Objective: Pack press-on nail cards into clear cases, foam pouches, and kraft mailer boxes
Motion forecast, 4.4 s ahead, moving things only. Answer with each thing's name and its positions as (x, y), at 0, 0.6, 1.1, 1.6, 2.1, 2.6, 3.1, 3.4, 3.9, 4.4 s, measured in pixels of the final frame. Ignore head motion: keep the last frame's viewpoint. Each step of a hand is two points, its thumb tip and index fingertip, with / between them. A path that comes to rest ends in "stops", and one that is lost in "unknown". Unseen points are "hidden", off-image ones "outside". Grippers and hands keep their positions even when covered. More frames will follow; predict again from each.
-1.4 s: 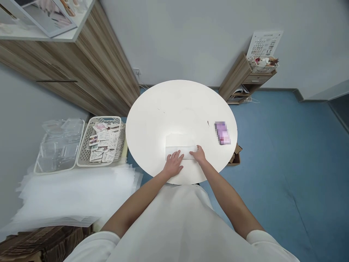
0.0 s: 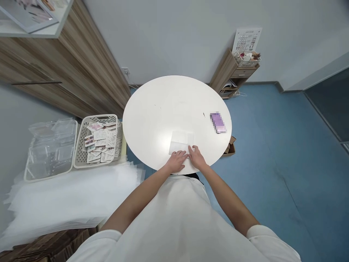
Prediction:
white foam pouch: (181, 143) (171, 144) (176, 141) (175, 141) (176, 143) (177, 154) (177, 148) (174, 146) (176, 146) (170, 144)
left hand: (184, 166)/(189, 156) (166, 152)/(159, 151) (175, 151)/(173, 151) (175, 151)/(177, 149) (175, 153)/(178, 146) (176, 168)/(178, 154) (173, 151)/(170, 147) (172, 149)/(168, 147) (169, 153)/(165, 151) (166, 150)/(163, 146)
right hand: (190, 155)/(189, 146) (180, 154)/(178, 145) (179, 153)/(178, 144) (178, 151)/(178, 145) (181, 160)/(177, 145) (182, 166)/(177, 154) (180, 148)/(180, 148) (182, 154)/(181, 144) (185, 152)/(185, 143) (176, 149)/(175, 144)

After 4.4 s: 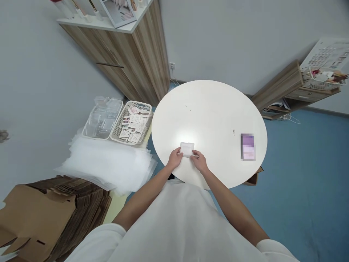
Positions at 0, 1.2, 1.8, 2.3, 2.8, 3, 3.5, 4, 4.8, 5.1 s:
white foam pouch: (187, 149) (162, 124) stops
kraft mailer box: (35, 222) (35, 222) (35, 222) (35, 222) (35, 222) (35, 221) (25, 222) (19, 221) (52, 176) (141, 151)
left hand: (182, 153)/(180, 148) (159, 132)/(156, 124) (157, 134)/(156, 129) (142, 172)/(143, 163) (58, 231)/(55, 227) (57, 239)/(53, 235) (46, 244)/(59, 237) (36, 255)/(52, 238) (58, 217)/(35, 216) (123, 179)/(126, 173)
right hand: (192, 156)/(192, 151) (162, 132)/(168, 125) (174, 148)/(176, 142) (152, 164)/(152, 157) (79, 203)/(69, 189) (66, 207)/(52, 200) (47, 196)/(56, 190) (38, 212)/(54, 183) (78, 190)/(85, 169) (168, 170)/(171, 155)

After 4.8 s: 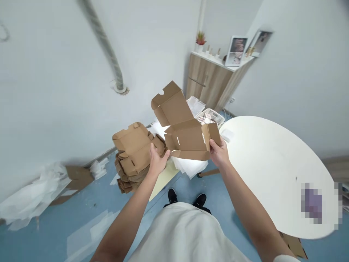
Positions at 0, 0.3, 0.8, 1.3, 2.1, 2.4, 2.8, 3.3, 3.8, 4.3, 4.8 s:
kraft mailer box: (183, 127) (233, 143) (262, 174) (259, 174) (261, 174) (259, 172) (257, 172) (257, 171) (253, 170) (251, 169) (249, 168)
left hand: (168, 152)/(154, 144) (210, 155)/(208, 153) (239, 166)/(238, 163) (240, 165)/(237, 158) (240, 176)/(245, 179) (242, 177)/(253, 170) (241, 178)/(255, 167) (238, 174)/(245, 159) (236, 162)/(237, 161) (236, 164)/(236, 162) (232, 165)/(234, 162)
right hand: (211, 141)/(212, 132) (262, 165)/(261, 157) (292, 199)/(283, 193) (274, 201)/(280, 197) (282, 182)/(282, 181) (275, 182)/(274, 177) (272, 182)/(272, 176) (251, 190)/(262, 177) (247, 187)/(256, 174) (245, 187)/(255, 173) (244, 188)/(254, 172)

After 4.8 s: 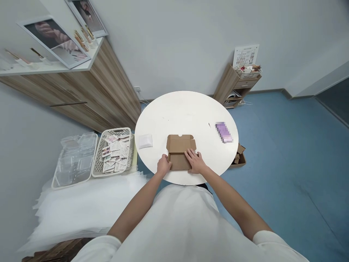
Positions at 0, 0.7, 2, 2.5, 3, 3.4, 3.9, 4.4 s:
kraft mailer box: (181, 152) (182, 150) (187, 152) (191, 151) (192, 141) stops
left hand: (168, 163)/(168, 159) (178, 171)/(173, 150) (183, 174)/(177, 152) (186, 171)/(180, 159) (191, 161)/(181, 150) (183, 159)/(173, 152) (144, 147)/(138, 146) (143, 146)/(143, 145)
right hand: (188, 172)/(185, 153) (191, 168)/(187, 150) (198, 160)/(198, 157) (203, 161)/(202, 159) (204, 150)/(203, 148) (203, 148)/(206, 142) (159, 146)/(160, 144) (152, 145)/(154, 145)

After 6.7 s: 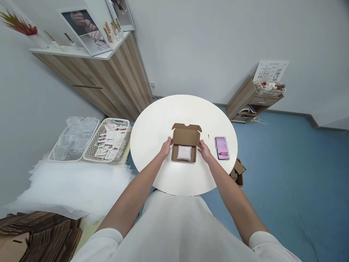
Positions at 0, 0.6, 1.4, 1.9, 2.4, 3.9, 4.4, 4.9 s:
kraft mailer box: (185, 143) (185, 150) (183, 160) (183, 160) (177, 163) (176, 163) (180, 167) (184, 170)
left hand: (170, 138)/(176, 141) (166, 141)/(174, 146) (173, 162)/(167, 155) (169, 170)/(172, 160) (165, 171)/(166, 159) (164, 161)/(166, 156) (168, 173)/(169, 167) (175, 174)/(172, 164)
right hand: (202, 141)/(196, 140) (205, 145)/(196, 145) (194, 163)/(196, 159) (196, 173)/(196, 164) (188, 177)/(191, 166) (187, 169)/(189, 162) (190, 178)/(192, 170) (196, 177)/(202, 171)

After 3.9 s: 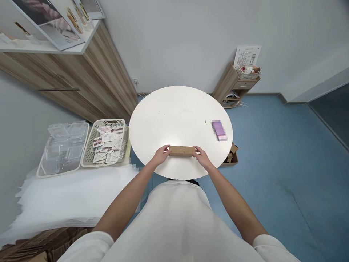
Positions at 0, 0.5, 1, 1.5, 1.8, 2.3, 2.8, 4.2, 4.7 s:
kraft mailer box: (182, 151) (186, 153) (190, 156) (193, 158) (217, 160) (255, 152) (253, 139) hidden hidden
left hand: (170, 150)/(170, 146) (176, 161)/(176, 155) (183, 160)/(177, 153) (187, 158)/(181, 152) (213, 153)/(205, 151) (254, 151)/(244, 145) (236, 157)/(229, 154) (144, 171)/(141, 169) (107, 157)/(105, 155)
right hand: (194, 153)/(193, 147) (197, 160)/(198, 153) (202, 159)/(206, 153) (203, 156)/(203, 151) (228, 157)/(226, 155) (264, 160)/(264, 158) (244, 165)/(241, 161) (152, 161)/(150, 159) (119, 150)/(118, 148)

